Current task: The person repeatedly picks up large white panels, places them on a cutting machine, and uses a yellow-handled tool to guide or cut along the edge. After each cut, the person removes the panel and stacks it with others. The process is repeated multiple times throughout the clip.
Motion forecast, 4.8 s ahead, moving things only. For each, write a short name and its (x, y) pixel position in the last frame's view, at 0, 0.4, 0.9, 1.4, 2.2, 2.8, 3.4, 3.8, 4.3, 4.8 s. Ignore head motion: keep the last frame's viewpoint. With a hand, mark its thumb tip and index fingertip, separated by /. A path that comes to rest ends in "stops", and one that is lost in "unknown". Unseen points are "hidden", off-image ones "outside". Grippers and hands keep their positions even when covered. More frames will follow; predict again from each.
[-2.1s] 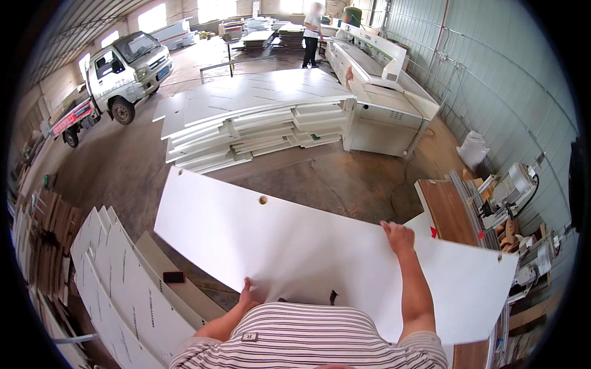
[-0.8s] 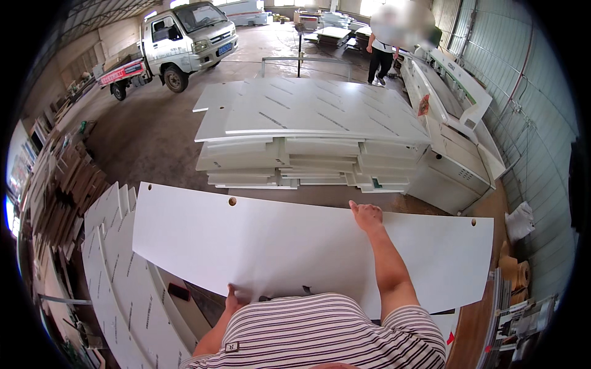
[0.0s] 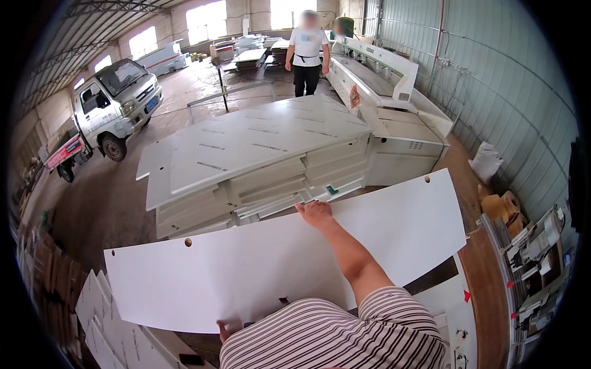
long white panel with round holes: (282, 260) (290, 248) (293, 252) (288, 252) (289, 240) (284, 225) (267, 201) (260, 189) (265, 172) (267, 161)
right hand: (297, 205)/(310, 211) (302, 198)/(312, 204) (299, 200)/(305, 203) (293, 200)/(301, 205) (302, 193)/(310, 197) (305, 180)/(311, 188) (295, 165)/(302, 174) (294, 157)/(301, 166) (294, 148)/(301, 156) (285, 145)/(291, 152)

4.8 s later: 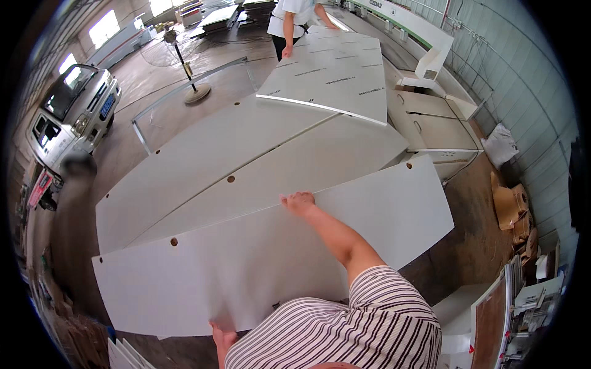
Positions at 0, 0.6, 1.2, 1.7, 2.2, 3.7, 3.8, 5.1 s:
long white panel with round holes: (263, 258) (247, 243) (230, 228) (219, 178) (208, 151) (143, 280) stops
left hand: (209, 320)/(220, 313) (192, 312)/(202, 309) (191, 293)/(204, 301) (181, 250)/(191, 257) (169, 217)/(176, 222) outside outside outside
right hand: (283, 198)/(293, 203) (259, 200)/(262, 193) (353, 230)/(351, 242) (322, 181)/(325, 190) (283, 147)/(298, 145) (250, 342)/(250, 338) (254, 360)/(254, 356) outside

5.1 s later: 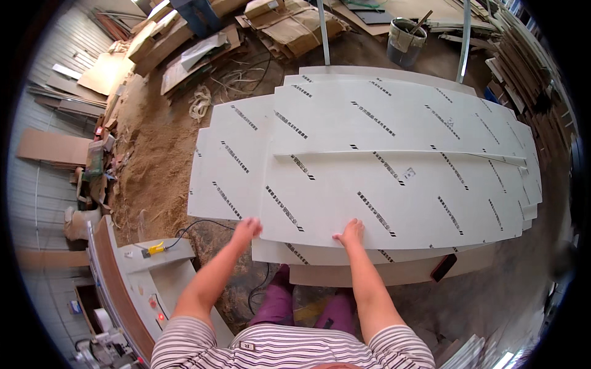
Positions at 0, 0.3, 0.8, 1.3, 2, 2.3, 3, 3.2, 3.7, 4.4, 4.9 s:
long white panel with printed film on one side: (406, 120) (406, 120) (408, 141) (434, 197) (425, 225) (423, 231) (376, 276) (326, 318) (246, 342) (137, 305) (126, 293)
left hand: (257, 220)/(259, 225) (266, 136)/(267, 137) (274, 138)/(277, 144) (295, 282)/(299, 282) (231, 308)/(229, 309) (257, 302)/(256, 299) outside outside outside outside outside
right hand: (335, 235)/(354, 223) (337, 238)/(356, 224) (337, 239)/(354, 227) (404, 263)/(402, 259) (324, 285)/(334, 285) (327, 285)/(336, 285) (417, 248)/(409, 239) (410, 249)/(399, 245) (301, 269)/(292, 267) (147, 268)/(147, 272) (137, 247)/(138, 253)

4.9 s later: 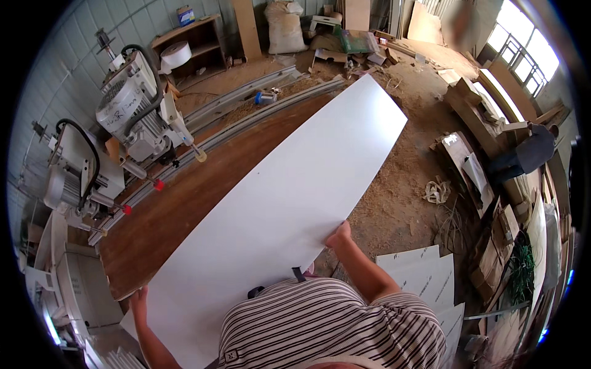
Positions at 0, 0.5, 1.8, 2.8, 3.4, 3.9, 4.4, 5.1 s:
long white panel with printed film on one side: (277, 212) (282, 184) (243, 200) (260, 178) (272, 158) stops
yellow-handled air blow gun: (326, 215) (326, 215) (251, 269) (168, 274) (186, 249) (195, 292) (192, 298) (188, 300)
left hand: (142, 285)/(140, 285) (178, 206)/(172, 202) (234, 296)/(221, 275) (174, 279)/(171, 279) (190, 255)/(183, 253) (203, 294)/(207, 300) (201, 300)/(205, 307) (195, 295)/(198, 298)
right hand: (338, 214)/(325, 210) (354, 187)/(343, 187) (266, 275)/(255, 266) (288, 214)/(285, 190) (307, 184)/(302, 164) (263, 208)/(251, 190) (263, 208)/(253, 190) (265, 210)/(263, 198)

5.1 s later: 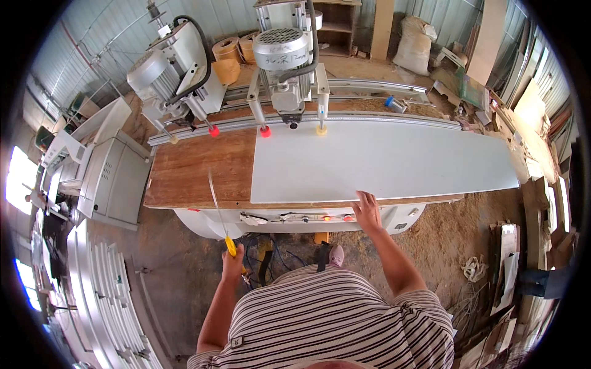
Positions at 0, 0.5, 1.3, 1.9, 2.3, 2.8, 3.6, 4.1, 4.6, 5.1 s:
long white panel with printed film on one side: (383, 161) (381, 159) (389, 173) (327, 186) (294, 178) (293, 168) (294, 163) (301, 165) (339, 163) (320, 175)
yellow-handled air blow gun: (231, 246) (241, 195) (254, 230) (166, 254) (206, 233) (218, 214) (231, 246) (237, 245) (271, 258) (222, 265)
left hand: (242, 245)/(240, 250) (251, 199)/(246, 201) (265, 231)/(263, 237) (175, 249)/(178, 253) (215, 226)/(217, 227) (227, 211)/(229, 213) (239, 251)/(233, 257) (246, 251)/(240, 258) (276, 262)/(268, 267) (239, 267)/(240, 271)
right hand: (355, 204)/(359, 193) (395, 205)/(392, 211) (427, 204)/(421, 205) (318, 233)/(312, 234) (343, 214)/(334, 221) (354, 198)/(346, 207) (353, 190)/(348, 199) (357, 192)/(353, 206) (439, 189)/(449, 185) (452, 185)/(464, 179)

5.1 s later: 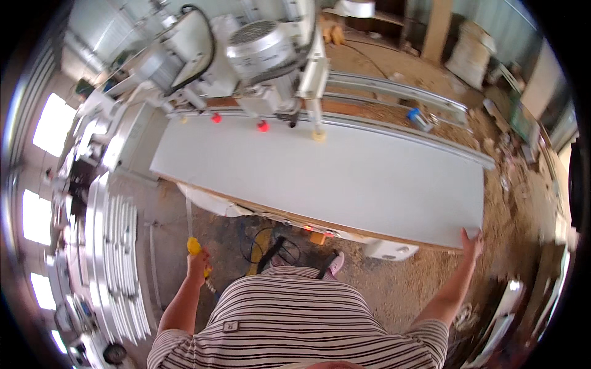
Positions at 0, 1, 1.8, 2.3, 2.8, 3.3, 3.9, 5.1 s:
long white panel with printed film on one side: (319, 180) (258, 165) (212, 153) (209, 153) (200, 155) (196, 162) (196, 162) (239, 160)
yellow-handled air blow gun: (194, 246) (243, 246) (200, 247) (203, 241) (194, 243) (202, 246) (195, 257) (391, 281)
left hand: (209, 252)/(209, 255) (247, 251)/(245, 249) (204, 252)/(205, 254) (207, 246)/(207, 247) (199, 249)/(197, 252) (207, 251)/(204, 252) (198, 257)/(198, 260) (285, 231)/(295, 217)
right hand: (463, 231)/(480, 229) (377, 241)/(399, 220) (286, 208)/(305, 192) (281, 206)/(301, 190) (277, 205)/(294, 192) (131, 324)/(144, 309) (127, 335)/(140, 315) (394, 277)/(393, 278)

